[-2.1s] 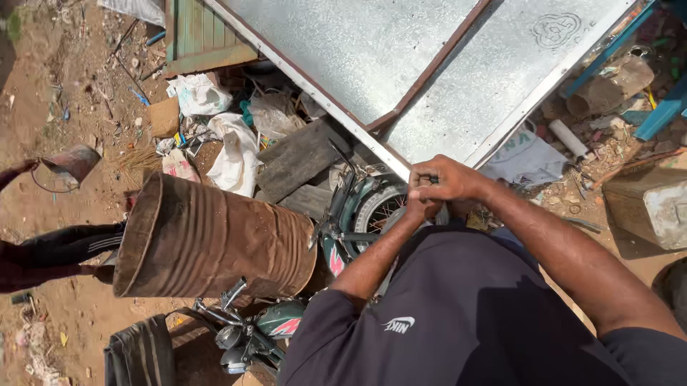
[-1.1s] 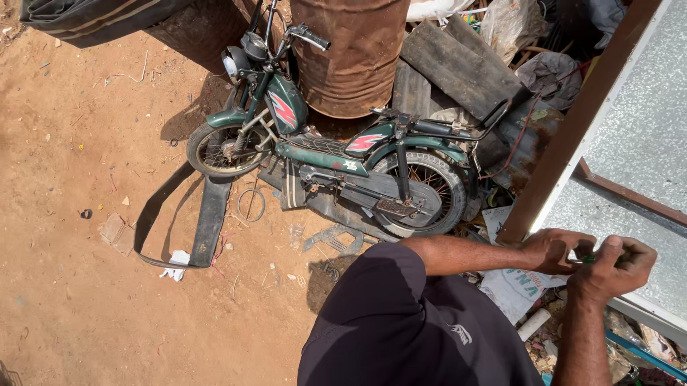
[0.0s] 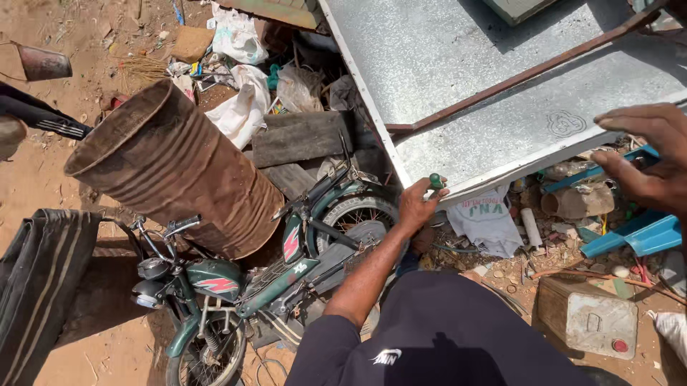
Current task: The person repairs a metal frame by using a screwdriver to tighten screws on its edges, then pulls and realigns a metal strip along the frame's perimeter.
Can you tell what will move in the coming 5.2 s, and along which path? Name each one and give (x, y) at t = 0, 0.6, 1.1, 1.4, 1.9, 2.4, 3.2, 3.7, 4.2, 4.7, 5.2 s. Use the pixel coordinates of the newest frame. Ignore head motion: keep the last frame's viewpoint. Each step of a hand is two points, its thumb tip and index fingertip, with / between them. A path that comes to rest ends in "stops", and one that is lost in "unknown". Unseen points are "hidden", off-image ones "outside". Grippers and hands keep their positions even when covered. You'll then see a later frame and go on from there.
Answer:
green-handled screwdriver: (436, 182) (457, 170) (474, 180) (407, 174) (398, 188) (402, 193) (401, 193) (410, 195) (416, 187) hidden hidden
left hand: (446, 190)/(440, 179) (458, 185)/(452, 183) (461, 189)/(462, 172) (416, 189)/(412, 179) (411, 189)/(408, 182) (407, 194)/(406, 186) (407, 196)/(404, 184) (410, 200)/(411, 193) (414, 200)/(414, 188) (417, 197)/(415, 190) (421, 206)/(419, 196)

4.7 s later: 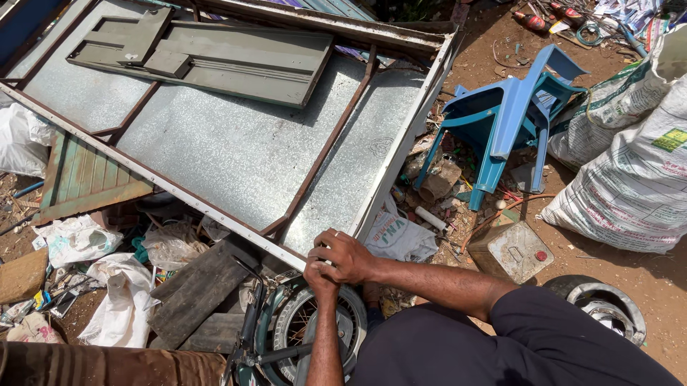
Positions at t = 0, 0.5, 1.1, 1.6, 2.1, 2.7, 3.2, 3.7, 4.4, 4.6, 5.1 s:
left hand: (331, 256)/(326, 252) (341, 260)/(334, 253) (339, 264)/(339, 256) (340, 265)/(341, 256) (339, 266)/(342, 256) (340, 268)/(341, 260) (342, 266)/(342, 258) stops
right hand: (316, 267)/(314, 256) (335, 258)/(326, 246) (336, 255)/(328, 248) (339, 256)/(336, 242) (337, 257)/(338, 243) (335, 258)/(338, 244) (336, 260)/(338, 243) (339, 254)/(335, 245) (339, 254)/(337, 243) (338, 254)/(334, 245) (347, 251)/(346, 239)

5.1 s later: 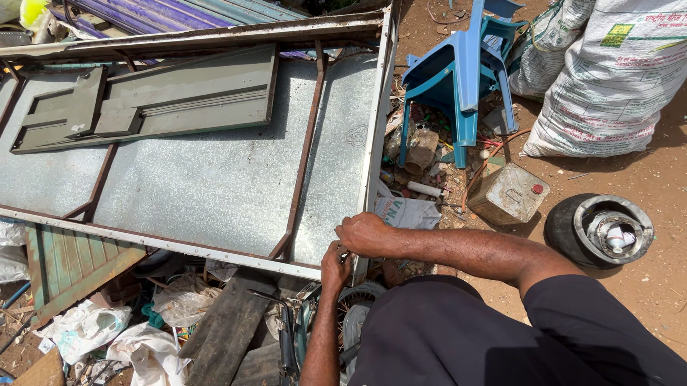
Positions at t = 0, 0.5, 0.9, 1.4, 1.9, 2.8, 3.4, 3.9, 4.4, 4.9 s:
green-handled screwdriver: hidden hidden hidden hidden (395, 237) (409, 242) (412, 247) (413, 252) (420, 237) (378, 250)
left hand: (350, 256)/(349, 247) (349, 255)/(345, 248) (348, 254)/(345, 247) (349, 253)/(345, 243) (356, 258)/(354, 251) (362, 261)/(356, 253) (360, 260)/(356, 257) (355, 252)/(351, 254) (347, 262)/(345, 254) (357, 279)/(360, 272)
right hand: (351, 243)/(347, 231) (350, 246)/(341, 236) (346, 251)/(339, 242) (351, 246)/(343, 237) (417, 246)/(403, 233) (423, 245)/(421, 237) (426, 250)/(423, 242) (428, 258)/(420, 245) (423, 246)/(428, 230) (386, 249)/(385, 228)

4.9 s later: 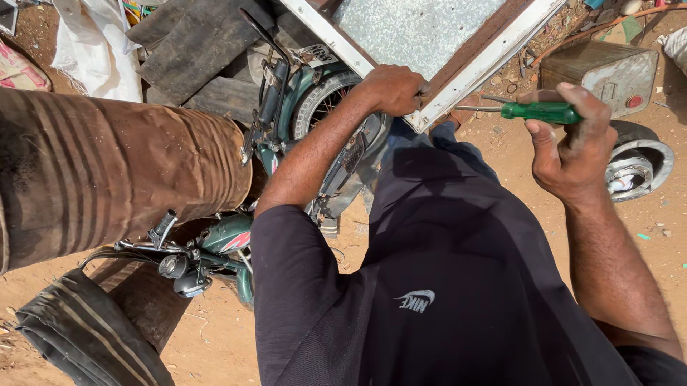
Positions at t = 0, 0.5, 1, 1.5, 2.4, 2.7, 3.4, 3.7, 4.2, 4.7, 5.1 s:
green-handled screwdriver: (521, 110) (475, 114) (523, 74) (511, 92) (437, 51) (424, 58) (444, 53) (501, 58) (462, 110) (455, 115) (445, 125)
left hand: (415, 103)/(421, 94) (423, 109)/(430, 97) (449, 83)/(444, 81) (444, 90)/(446, 88) (419, 78)/(418, 58) (417, 83)/(400, 61) (418, 91)/(404, 68) (422, 90)/(410, 76) (411, 88)/(412, 78) (413, 94)/(408, 82) (410, 96)/(402, 88)
right hand: (531, 115)/(574, 89) (490, 118)/(507, 95) (533, 81)/(534, 72) (523, 99)/(541, 69) (450, 49)/(453, 24) (428, 52)/(431, 31) (450, 48)/(464, 16) (515, 65)/(536, 55) (481, 120)/(471, 108) (469, 125)/(462, 111) (457, 134)/(450, 121)

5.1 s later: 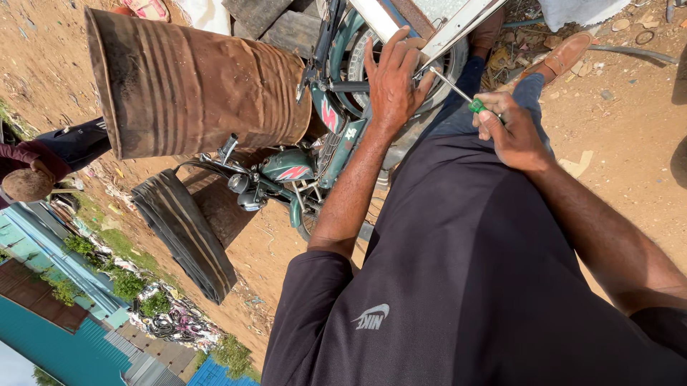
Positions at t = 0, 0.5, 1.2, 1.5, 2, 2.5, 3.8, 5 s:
green-handled screwdriver: (470, 102) (463, 110) (446, 136) (405, 128) (383, 116) (379, 114) (380, 119) (367, 118)
left hand: (432, 72)/(421, 63) (433, 77)/(422, 71) (409, 106)/(407, 75) (369, 107)/(363, 81) (364, 109)/(365, 69) (355, 105)/(351, 67) (362, 106)/(353, 77) (358, 102)/(353, 63)
right hand: (482, 112)/(478, 98) (475, 122)/(471, 110) (453, 134)/(434, 137) (410, 125)/(395, 126) (391, 122)/(381, 116) (382, 131)/(376, 118) (376, 133)/(374, 134) (365, 122)/(356, 133)

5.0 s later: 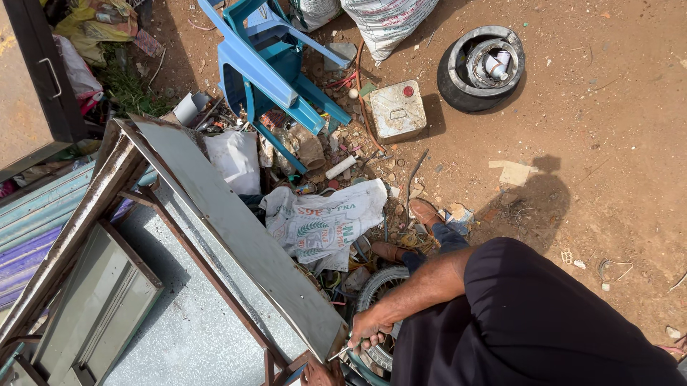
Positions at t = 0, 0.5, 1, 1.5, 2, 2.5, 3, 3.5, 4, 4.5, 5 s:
green-handled screwdriver: (348, 348) (355, 348) (351, 341) (350, 339) (359, 330) (359, 331) (344, 307) (345, 301) (345, 300) (347, 295) (347, 290)
left hand: (336, 351)/(309, 347) (337, 352)/(309, 348) (336, 352)/(307, 346) (336, 350)/(307, 345) (341, 342)/(324, 344) (353, 353)/(350, 353) (324, 313)/(332, 312) (321, 311)/(325, 305) (327, 305)/(326, 302) (327, 299)/(325, 298) (327, 298)/(324, 294)
right hand: (349, 352)/(359, 361) (349, 347)/(361, 359) (350, 344)/(352, 340) (359, 340)/(356, 332) (372, 333)/(365, 325) (363, 333)/(360, 331) (338, 307)/(344, 310) (340, 301)/(347, 302) (338, 304)/(343, 304) (340, 299)/(343, 297) (339, 296)/(341, 291)

